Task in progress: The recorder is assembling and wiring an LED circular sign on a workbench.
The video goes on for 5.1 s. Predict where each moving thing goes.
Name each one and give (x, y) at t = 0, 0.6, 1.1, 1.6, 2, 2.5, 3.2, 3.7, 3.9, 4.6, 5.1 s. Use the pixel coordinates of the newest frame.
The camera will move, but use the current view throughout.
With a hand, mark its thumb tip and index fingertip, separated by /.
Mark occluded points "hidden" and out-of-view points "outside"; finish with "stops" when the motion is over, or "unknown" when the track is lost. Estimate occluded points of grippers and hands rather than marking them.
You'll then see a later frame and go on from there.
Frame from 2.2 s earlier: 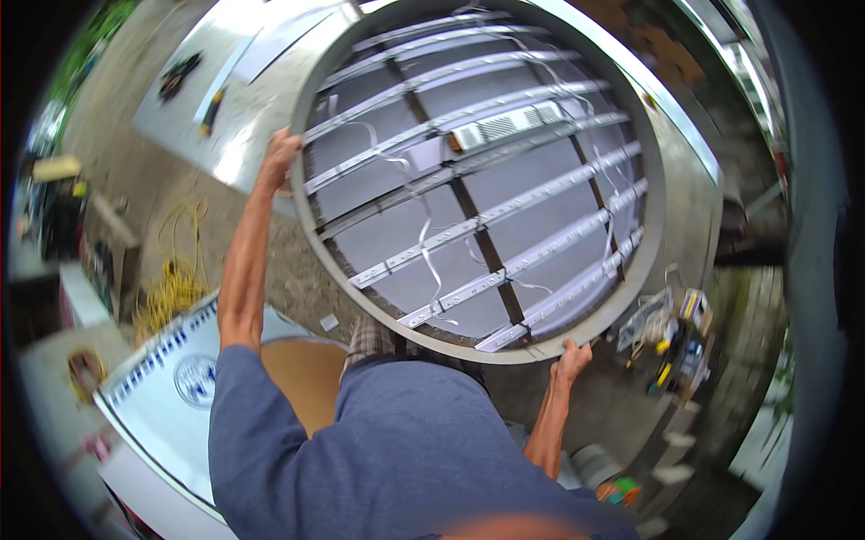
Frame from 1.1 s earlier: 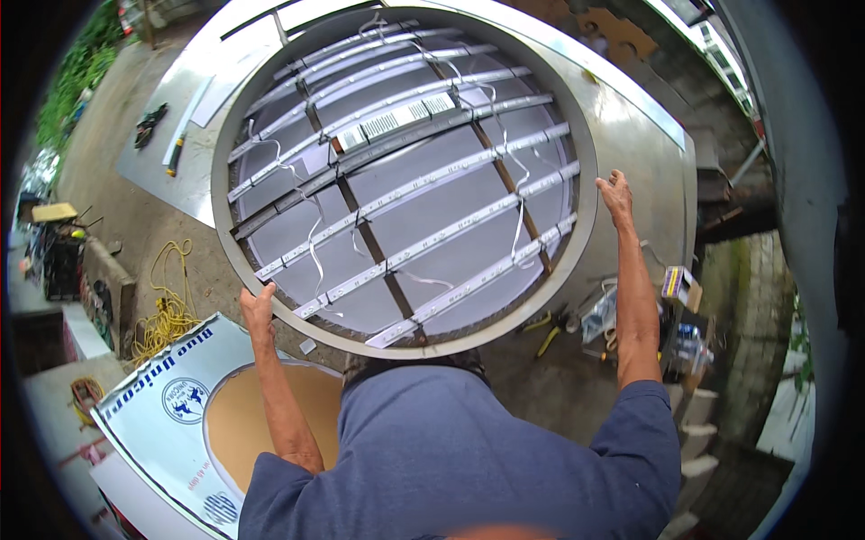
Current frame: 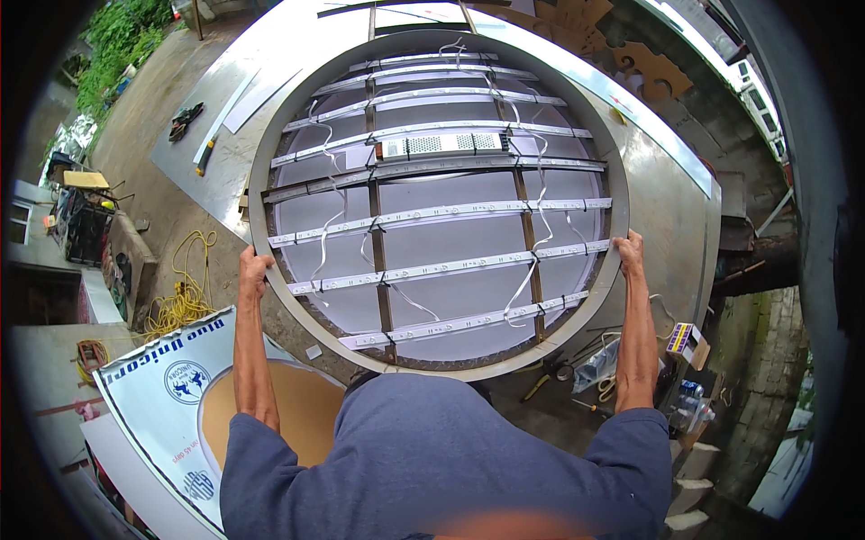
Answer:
round metal LED sign frame: (438, 197) (442, 192) (447, 196) (454, 210) (476, 197) (483, 184) stops
left hand: (271, 263)/(272, 248) (262, 208)/(267, 194) (264, 172)/(270, 163) (260, 176)/(260, 169) (350, 166)/(351, 171) (566, 245)/(563, 238) (634, 211)/(633, 198) (618, 194)/(616, 185) (610, 192)/(609, 182) (592, 167)/(591, 160) (505, 231)/(496, 211)
right hand: (615, 242)/(613, 233) (606, 272)/(606, 261) (607, 274)/(610, 266) (625, 271)/(629, 269) (629, 262)/(625, 271) (680, 286)/(674, 284) (632, 126)/(623, 121) (574, 105)/(569, 101) (577, 105)/(571, 100) (591, 99)/(588, 90) (658, 176)/(661, 165)

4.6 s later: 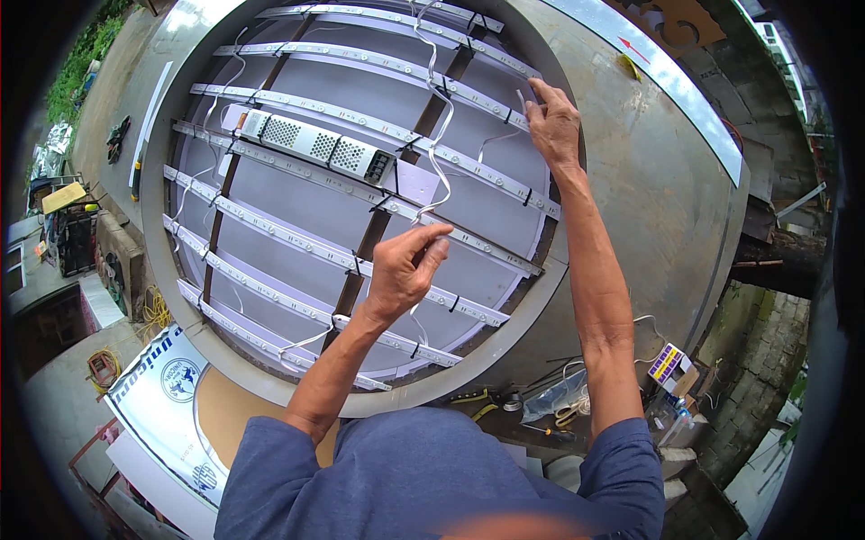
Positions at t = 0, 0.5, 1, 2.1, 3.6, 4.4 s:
round metal LED sign frame: (361, 193) (361, 193) (333, 182) (376, 187) (388, 194) (382, 196)
left hand: (443, 246)/(449, 231) (295, 320)/(284, 303) (191, 302)/(193, 299) (255, 353)/(254, 352) (225, 65)/(226, 60) (207, 86)/(209, 86)
right hand: (532, 103)/(531, 87) (557, 280)/(574, 263) (464, 351)/(500, 326) (574, 327)/(583, 302) (420, 415)/(443, 408) (444, 415)/(467, 404)

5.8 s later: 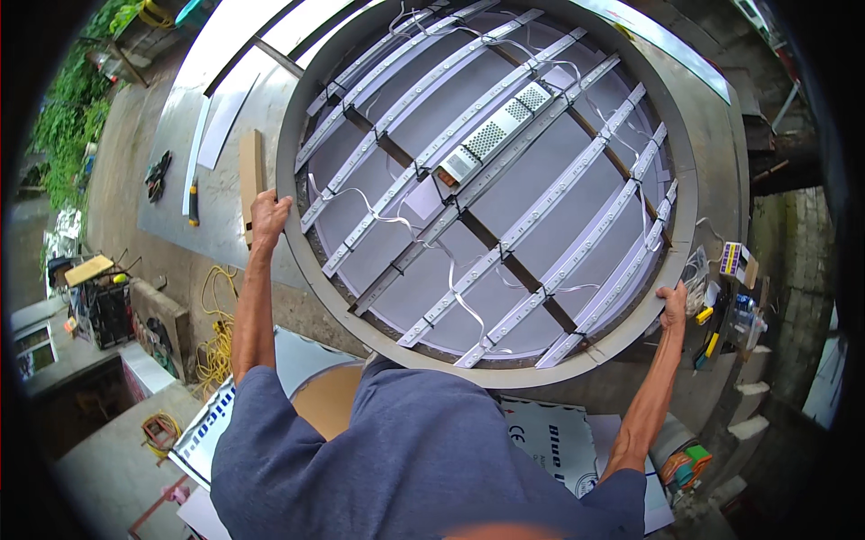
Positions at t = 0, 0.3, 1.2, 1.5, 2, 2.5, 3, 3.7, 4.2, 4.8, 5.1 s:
round metal LED sign frame: (487, 189) (480, 178) (480, 147) (480, 147) (480, 147) (480, 147) (480, 147) (484, 157) (487, 162) (480, 163) (470, 150)
left hand: (288, 198)/(284, 203) (282, 182)/(277, 186) outside outside outside outside outside outside/(350, 5) outside/(319, 6) (280, 18)/(281, 35) (278, 16)/(276, 33)
right hand: (660, 291)/(662, 273) (657, 287)/(658, 269) (638, 217)/(647, 205) (469, 77)/(472, 62) outside outside outside/(405, 3) (472, 393)/(504, 421) (457, 395)/(478, 394) (491, 385)/(511, 379) (488, 369)/(501, 364)

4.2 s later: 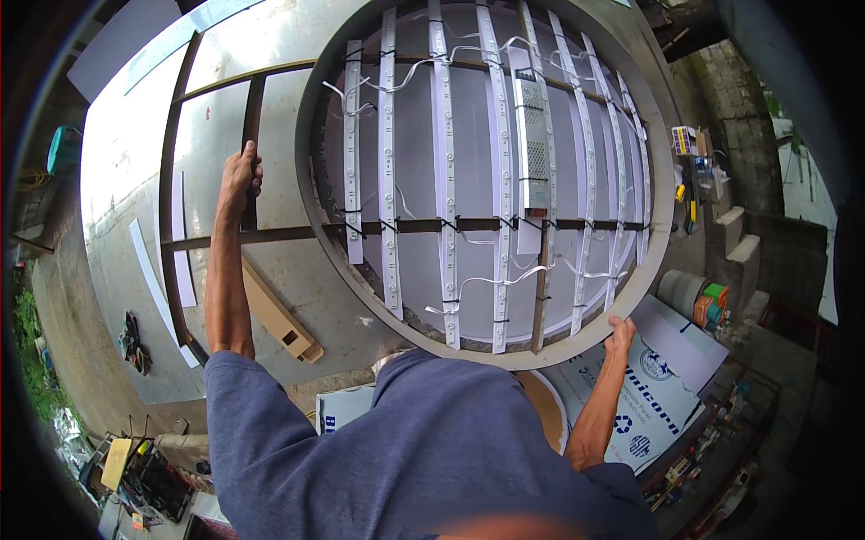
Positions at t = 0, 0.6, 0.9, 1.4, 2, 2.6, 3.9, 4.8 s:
round metal LED sign frame: (484, 173) (478, 178) (464, 175) (460, 168) (492, 168) stops
yellow and black wire stripper: hidden hidden hidden (616, 265) (625, 263) (643, 298) (437, 241) (394, 157)
left hand: (253, 139)/(258, 161) (233, 202)/(246, 218) (220, 203)/(231, 221) (198, 245)/(182, 239) (352, 303)/(335, 287) (446, 245)/(445, 222) (428, 231)/(437, 210) (342, 125)/(348, 120)
right hand: (611, 318)/(616, 306) (619, 294)/(622, 280) (611, 288)/(612, 279) (618, 262)/(622, 263) (625, 263)/(622, 261) (661, 308)/(649, 286) (447, 261)/(423, 245) (394, 165)/(403, 176)

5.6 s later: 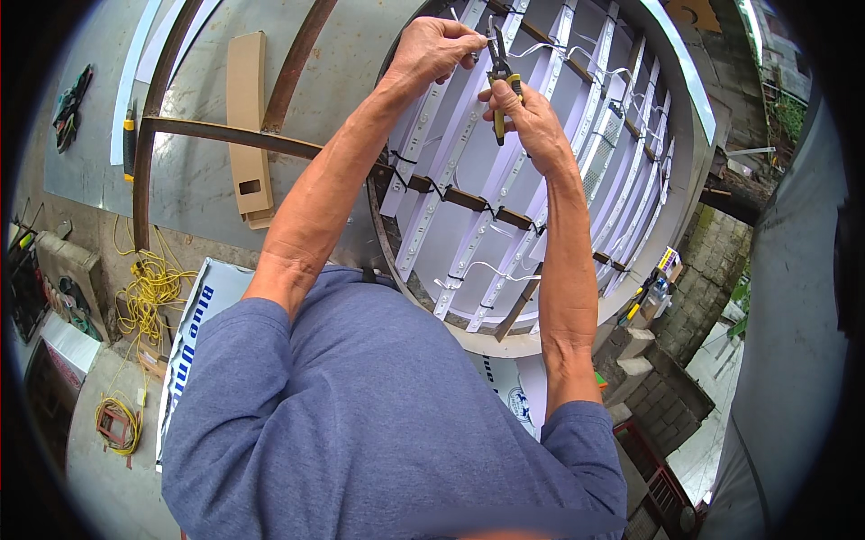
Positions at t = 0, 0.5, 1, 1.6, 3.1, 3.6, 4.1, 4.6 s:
yellow and black wire stripper: (501, 78) (504, 77) (506, 77) (507, 77) (597, 52) (490, 126) (403, 110) (330, 98)
left hand: (485, 40)/(481, 43) (485, 40)/(482, 43) (486, 39)/(484, 42) (492, 39)/(488, 46) (465, 76)/(462, 68) (484, 86)/(480, 85) (396, 75)/(423, 86) (303, 64)/(334, 72)
right hand: (500, 82)/(488, 102) (488, 82)/(498, 110) (486, 83)/(499, 108) (496, 85)/(507, 100) (566, 50)/(567, 63) (471, 137)/(497, 123) (505, 71)/(513, 59) (496, 48)/(499, 52)

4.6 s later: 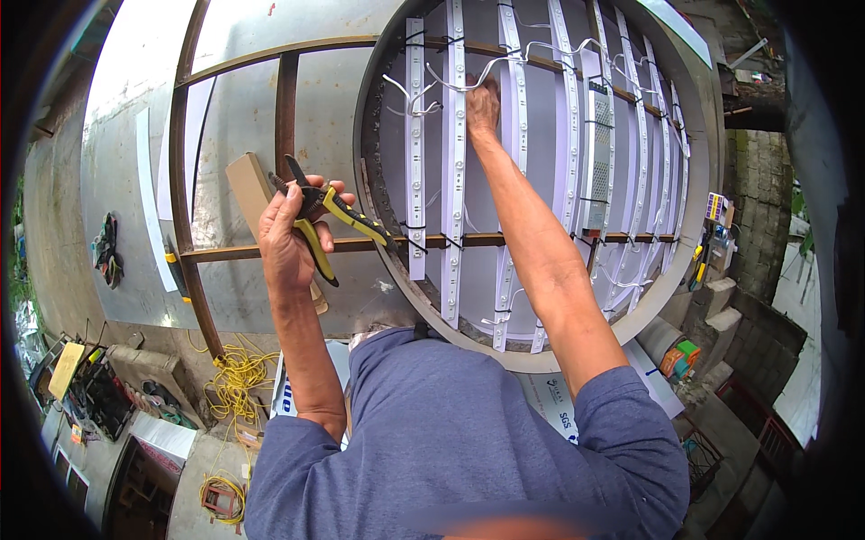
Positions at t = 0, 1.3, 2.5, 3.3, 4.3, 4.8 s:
yellow and black wire stripper: (319, 207) (316, 224) (355, 183) (486, 104) (463, 114) (465, 111)
left hand: (285, 190)/(313, 184) (291, 204)/(316, 198) (325, 171)/(345, 155) (410, 85)/(402, 89) (425, 93)/(422, 94) (419, 91)/(421, 94)
right hand: (457, 79)/(464, 79) (450, 120)/(449, 114) (357, 270)/(370, 204) (497, 126)/(489, 135) (474, 126)/(476, 138) (473, 122)/(479, 137)

